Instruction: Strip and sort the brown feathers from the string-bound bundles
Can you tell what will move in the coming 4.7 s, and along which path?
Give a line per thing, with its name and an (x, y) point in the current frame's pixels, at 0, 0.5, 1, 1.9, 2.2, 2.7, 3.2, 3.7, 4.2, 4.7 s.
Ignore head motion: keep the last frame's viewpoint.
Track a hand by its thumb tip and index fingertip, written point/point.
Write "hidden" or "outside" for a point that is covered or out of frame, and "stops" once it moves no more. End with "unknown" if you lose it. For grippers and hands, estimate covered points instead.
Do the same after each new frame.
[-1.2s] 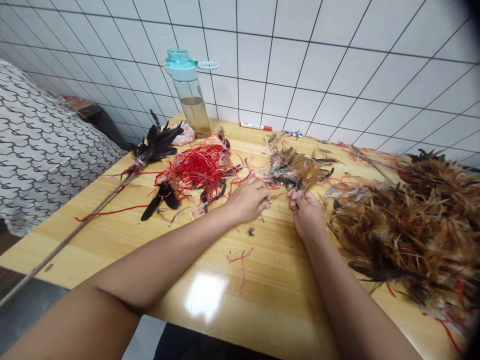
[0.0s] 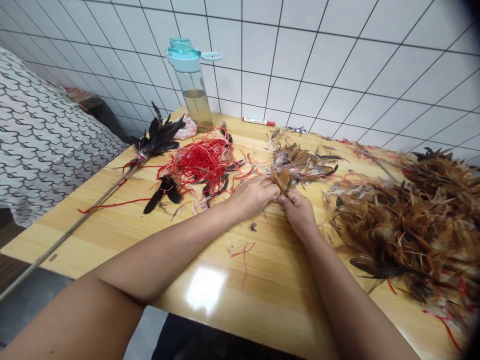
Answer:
small bunch of brown feathers: (283, 180) (310, 172) (310, 172) (287, 182) (290, 182) (286, 183) (283, 185) (281, 184) (282, 185) (299, 173)
left hand: (276, 196)/(274, 199) (270, 186)/(271, 184) (266, 189)/(269, 194) (280, 195)/(281, 190) (281, 194)/(278, 191) (282, 200)/(275, 195) (282, 204)/(278, 200) (286, 200)/(276, 195) (288, 203)/(280, 193) (276, 196)/(281, 188)
right hand: (280, 196)/(283, 207) (296, 185)/(297, 192) (298, 184)/(297, 190) (280, 196)/(279, 202) (282, 196)/(283, 207) (274, 198)/(275, 207) (272, 201)/(272, 209) (277, 196)/(277, 201) (278, 197)/(281, 207) (290, 190)/(294, 200)

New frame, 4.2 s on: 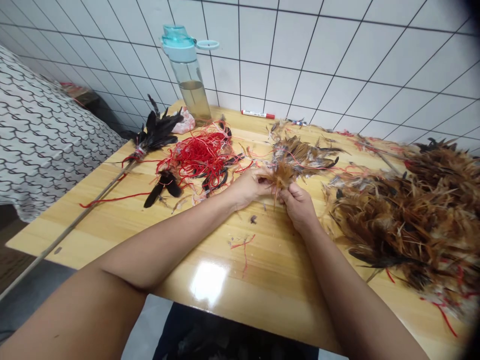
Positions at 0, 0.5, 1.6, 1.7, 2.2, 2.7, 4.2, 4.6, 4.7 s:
small bunch of brown feathers: (282, 177) (299, 165) (295, 165) (294, 165) (289, 167) (280, 174) (315, 164) (309, 163) (314, 162)
left hand: (287, 194)/(280, 185) (276, 189)/(281, 181) (289, 188)/(279, 188) (288, 189)/(276, 189) (285, 188)/(271, 187) (286, 190)/(277, 184) (279, 195)/(282, 200) (274, 183)/(275, 187) (273, 181)/(276, 184)
right hand: (279, 190)/(281, 199) (290, 182)/(294, 192) (286, 182)/(285, 193) (286, 184)/(286, 197) (284, 185)/(285, 198) (279, 187)/(281, 198) (305, 175)/(301, 185) (300, 179)/(299, 190) (305, 178)/(301, 189)

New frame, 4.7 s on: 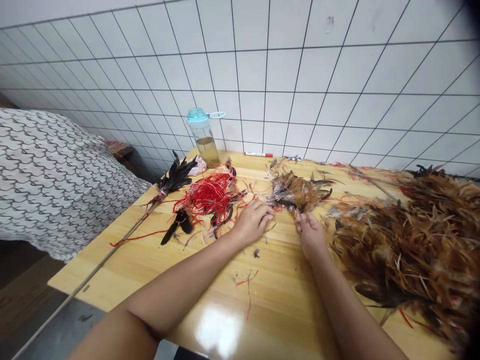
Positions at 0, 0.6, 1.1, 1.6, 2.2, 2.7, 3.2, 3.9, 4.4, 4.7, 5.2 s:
small bunch of brown feathers: (305, 197) (280, 211) (276, 213) (272, 215) (272, 211) (274, 209) (285, 200) (289, 200) (289, 199) (289, 201) (284, 203)
left hand: (271, 215)/(273, 218) (287, 227)/(286, 227) (286, 228)/(284, 229) (284, 230)/(276, 234) (277, 224)/(271, 227) (280, 221)/(278, 223) (224, 199)/(226, 201) (251, 205)/(251, 207) (251, 207)/(252, 209) (240, 202)/(242, 202) (236, 199)/(242, 197)
right hand: (298, 212)/(298, 222) (285, 225)/(285, 234) (283, 231)/(282, 239) (279, 232)/(277, 240) (273, 227)/(276, 239) (275, 225)/(276, 234) (282, 217)/(282, 228) (284, 217)/(284, 227) (284, 218)/(284, 227) (284, 217)/(283, 227) (279, 219)/(281, 229)

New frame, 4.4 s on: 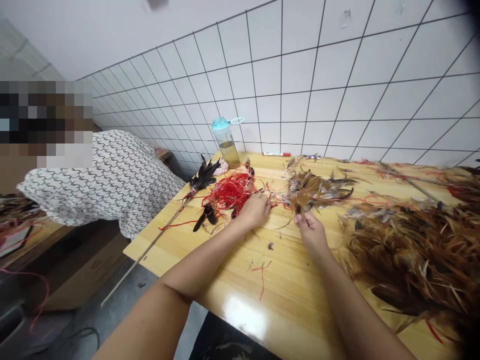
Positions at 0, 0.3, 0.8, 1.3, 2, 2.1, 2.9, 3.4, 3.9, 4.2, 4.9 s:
small bunch of brown feathers: (303, 198) (302, 199) (297, 202) (289, 207) (297, 203) (291, 205) (277, 213) (294, 203) stops
short red string: hidden (259, 198) (258, 198) hidden hidden hidden hidden hidden (287, 219) stops
left hand: (267, 204)/(268, 206) (256, 199)/(258, 199) (251, 196)/(257, 195) (278, 215)/(283, 216) (286, 220)/(285, 222) (290, 223)/(287, 225) (279, 218)/(279, 221) (290, 224)/(291, 228) (288, 218)/(286, 223) (283, 216)/(281, 219) (283, 221)/(282, 223)
right hand: (298, 215)/(297, 224) (298, 215)/(297, 224) (292, 216)/(294, 226) (284, 222)/(286, 231) (297, 216)/(296, 225) (297, 220)/(294, 227) (282, 223)/(283, 232) (293, 213)/(295, 226) (286, 220)/(292, 224) (288, 220)/(292, 225) (291, 217)/(294, 225)

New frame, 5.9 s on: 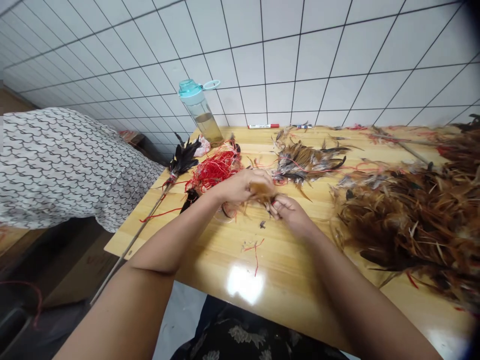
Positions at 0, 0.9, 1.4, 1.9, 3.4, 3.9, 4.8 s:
small bunch of brown feathers: (262, 191) (277, 183) (274, 183) (275, 182) (277, 180) (279, 180) (286, 181)
left hand: (268, 197)/(271, 199) (271, 200)/(271, 202) (274, 200)/(270, 204) (273, 201)/(272, 206) (274, 195)/(276, 198) (276, 193)/(279, 195) (275, 193)/(281, 193)
right hand: (270, 201)/(275, 214) (273, 199)/(280, 205) (273, 196)/(277, 206) (274, 195)/(278, 203) stops

